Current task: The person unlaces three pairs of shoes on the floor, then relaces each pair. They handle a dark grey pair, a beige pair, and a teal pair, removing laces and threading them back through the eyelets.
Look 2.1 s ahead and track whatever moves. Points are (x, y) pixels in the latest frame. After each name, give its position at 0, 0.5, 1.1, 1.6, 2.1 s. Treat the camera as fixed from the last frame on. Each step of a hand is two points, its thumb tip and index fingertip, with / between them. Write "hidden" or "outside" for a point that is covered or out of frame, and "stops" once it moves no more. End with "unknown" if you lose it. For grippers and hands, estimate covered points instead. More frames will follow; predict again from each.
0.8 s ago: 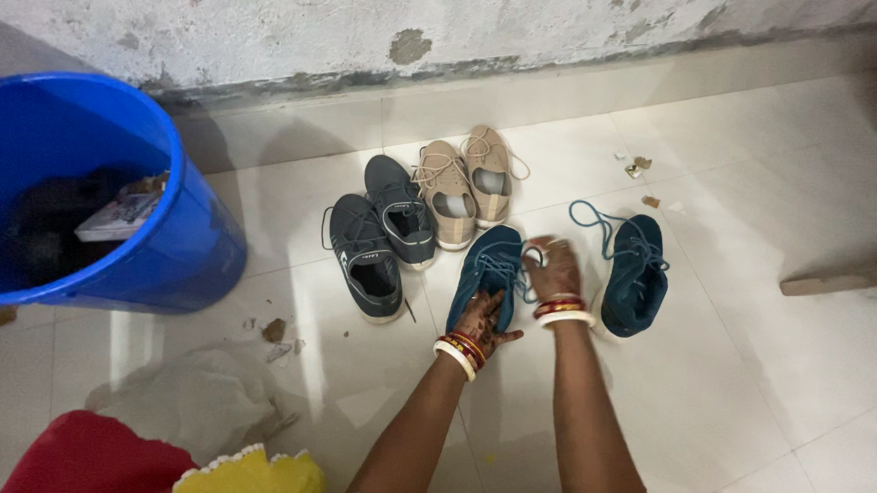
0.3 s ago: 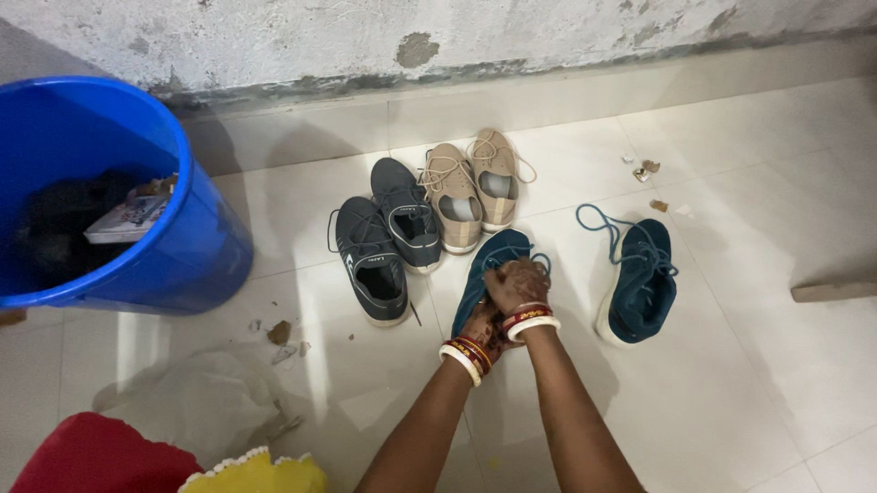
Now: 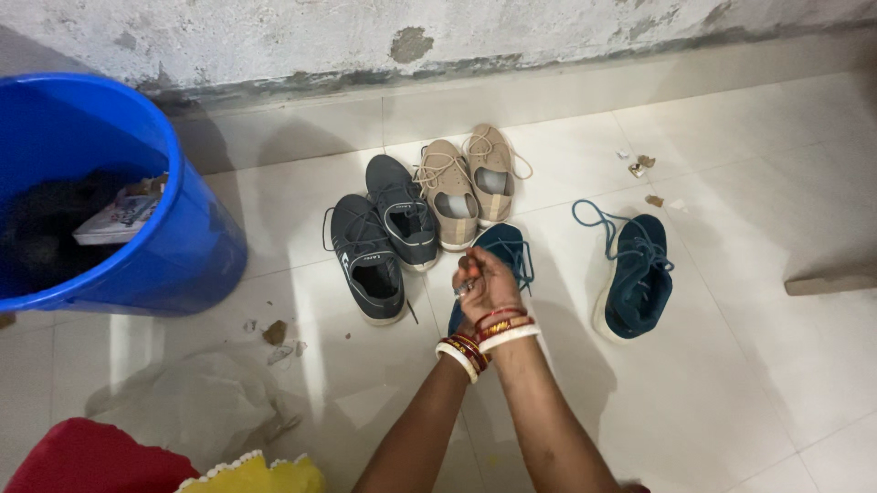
teal shoelace: (513, 257) (515, 263) (478, 263) (486, 263) (494, 268)
left hand: (479, 288)/(500, 277) (476, 283)/(498, 273) (501, 293)/(510, 292) (499, 293)/(507, 292) (488, 291)/(502, 296)
right hand: (463, 255)/(459, 263) (455, 249)/(446, 232) (504, 253)/(507, 257) (528, 263)/(531, 264) (535, 265)/(525, 259)

